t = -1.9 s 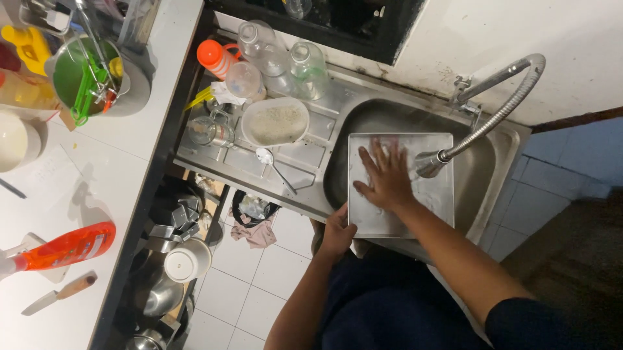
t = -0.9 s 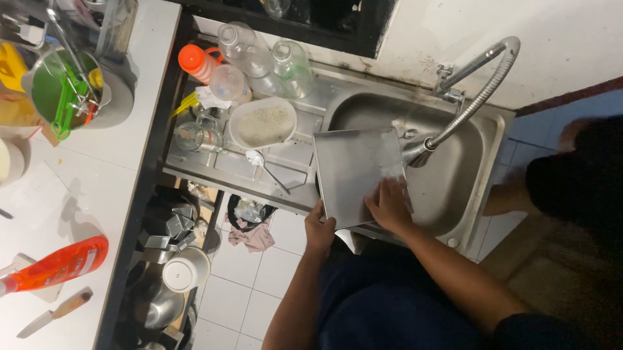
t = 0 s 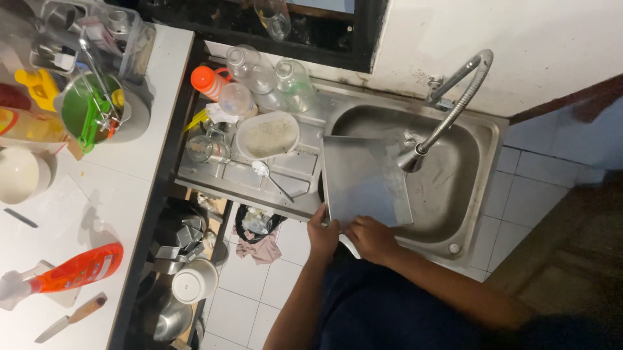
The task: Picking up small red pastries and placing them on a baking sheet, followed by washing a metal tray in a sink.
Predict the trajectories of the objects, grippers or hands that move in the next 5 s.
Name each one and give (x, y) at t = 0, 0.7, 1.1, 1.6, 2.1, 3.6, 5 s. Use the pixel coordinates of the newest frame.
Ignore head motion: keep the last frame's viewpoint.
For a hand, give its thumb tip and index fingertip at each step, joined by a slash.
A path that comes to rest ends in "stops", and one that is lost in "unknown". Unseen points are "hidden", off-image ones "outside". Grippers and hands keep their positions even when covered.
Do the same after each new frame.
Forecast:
square metal tray: (366, 182) (392, 198) (444, 197) (454, 205) (393, 232) (354, 232) (343, 222)
brownish dish sponge: hidden hidden (381, 190) (381, 190) (381, 190) (399, 186) (272, 152)
left hand: (339, 222)/(329, 200) (349, 228)/(348, 213) (384, 223)/(381, 217) (398, 245)/(401, 235) (348, 252)/(349, 240) (324, 258)/(310, 231) (332, 241)/(313, 218)
right hand: (343, 229)/(357, 240) (429, 212)/(434, 208) (479, 211)/(484, 205) (481, 193)/(484, 190) (439, 202)/(446, 191) (392, 187)/(403, 179) (283, 166)/(273, 139)

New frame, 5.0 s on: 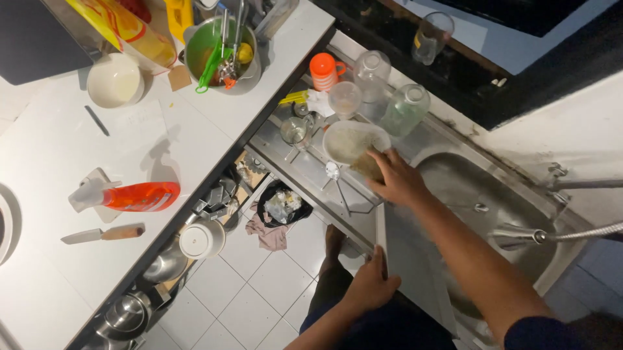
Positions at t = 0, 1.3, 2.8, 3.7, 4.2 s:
square metal tray: (414, 264) (389, 240) (389, 238) (395, 249) (399, 253)
brownish dish sponge: (368, 165) (347, 146) (346, 156) (337, 150) (347, 151)
left hand: (397, 280)/(379, 245) (383, 264)/(371, 229) (380, 261)/(369, 226) (375, 266)/(366, 230) (378, 266)/(364, 229)
right hand: (369, 182)/(369, 152) (349, 153)/(346, 142) (344, 168)/(335, 157) (329, 164)/(329, 152) (392, 119)/(420, 112)

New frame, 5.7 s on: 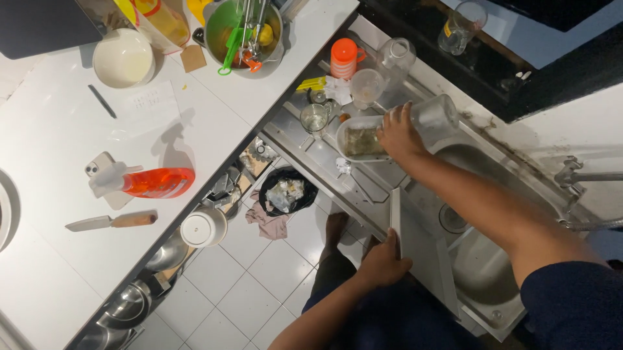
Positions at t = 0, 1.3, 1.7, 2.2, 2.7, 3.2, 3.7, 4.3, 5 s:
square metal tray: (423, 248) (420, 243) (413, 230) (415, 228) (416, 228) (415, 230) (417, 235) (424, 249) (456, 274)
brownish dish sponge: (363, 142) (358, 141) (356, 141) (351, 140) (356, 140) (358, 140) (354, 140) (431, 200) (407, 258)
left hand: (410, 261)/(390, 226) (401, 264)/(385, 228) (399, 260)/(383, 224) (401, 261)/(387, 224) (401, 261)/(388, 227) (399, 261)/(383, 223) (401, 260)/(387, 222) (390, 264)/(385, 233) (412, 280)/(410, 253)
right hand: (385, 137)/(382, 127) (365, 147)/(355, 129) (358, 152)/(350, 141) (354, 149)/(351, 140) (359, 144)/(358, 141) (361, 149)/(355, 139) (357, 150)/(350, 143) (428, 211)/(438, 194) (407, 270)/(405, 252)

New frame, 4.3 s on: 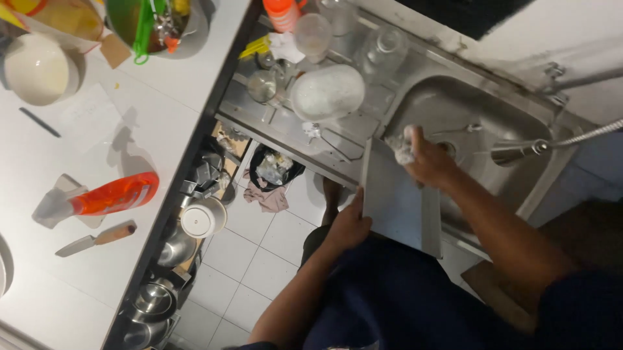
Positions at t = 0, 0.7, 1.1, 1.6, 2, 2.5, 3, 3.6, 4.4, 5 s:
square metal tray: (401, 199) (439, 215) (442, 218) (432, 206) (443, 206) (436, 214) (438, 208) (430, 212) (435, 211) (444, 211)
brownish dish sponge: (403, 147) (396, 207) (409, 207) (393, 199) (395, 216) (418, 197) (401, 213) (429, 192) (413, 204) (413, 217)
left hand: (368, 222)/(362, 191) (394, 232)/(391, 204) (397, 230)/(394, 203) (388, 212)/(387, 195) (397, 205)/(390, 205) (392, 206)/(388, 195) (396, 210)/(389, 199) (382, 211)/(379, 200) (386, 216)/(384, 215) (397, 213)/(392, 212)
right hand: (400, 159)/(408, 139) (395, 220)/(390, 203) (409, 215)/(398, 197) (391, 206)/(384, 201) (384, 230)/(386, 221) (415, 208)/(412, 193) (404, 221)/(397, 205) (432, 192)/(431, 193) (416, 218)/(408, 204) (413, 234)/(407, 223)

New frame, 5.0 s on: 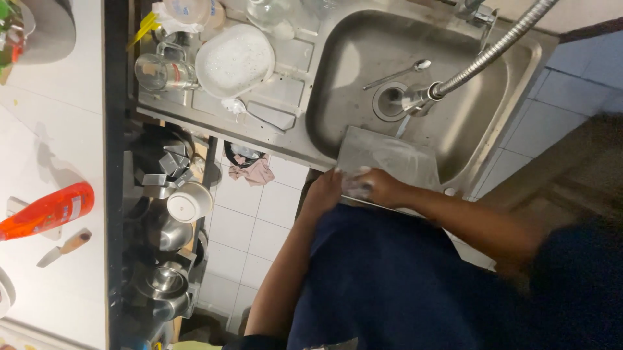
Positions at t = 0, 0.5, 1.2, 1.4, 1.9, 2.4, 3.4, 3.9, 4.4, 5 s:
square metal tray: (388, 169) (378, 167) (383, 167) (384, 168) (384, 166) (381, 167) (380, 161) (369, 174) (390, 127) (412, 96)
brownish dish sponge: (354, 182) (337, 126) (340, 152) (376, 178) (347, 175) (383, 164) (335, 200) outside outside outside
left hand: (338, 180)/(337, 178) (333, 187)/(337, 168) (335, 174)/(338, 160) (333, 176)/(336, 163) (334, 178)/(339, 164) (330, 178)/(332, 165) (337, 178)/(337, 168) (341, 192)/(334, 163) (352, 174)/(354, 149) (367, 159)/(366, 127)
right hand: (354, 200)/(350, 189) (347, 143)/(345, 136) (351, 176)/(343, 160) (384, 203)/(373, 197) (351, 190)/(343, 181) (385, 178)/(384, 159) (376, 190)/(366, 176) (300, 116)/(300, 103) (423, 82)/(419, 83) (393, 105)/(420, 64)

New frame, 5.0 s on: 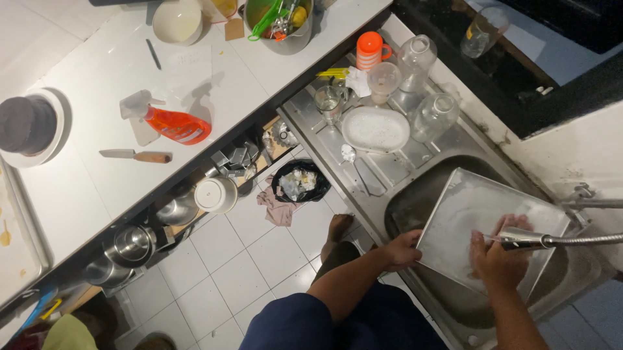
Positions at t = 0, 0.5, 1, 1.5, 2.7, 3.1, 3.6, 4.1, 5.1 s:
square metal tray: (490, 236) (494, 238) (479, 239) (477, 238) (449, 241) (447, 229) (474, 245) (493, 256) (467, 222)
left hand: (424, 259)/(434, 235) (425, 259)/(437, 236) (417, 262)/(428, 241) (415, 262)/(423, 238) (417, 262)/(418, 238) (442, 258)/(429, 239) (406, 230)/(415, 218) (419, 227)/(423, 219) (420, 223)/(434, 197)
right hand: (474, 232)/(510, 218) (464, 226)/(491, 202) (448, 235)/(464, 208) (451, 241)/(469, 216) (465, 278)/(471, 265) (464, 257)/(457, 260) (473, 296)/(489, 281) (480, 304)/(500, 293) (445, 268)/(456, 256)

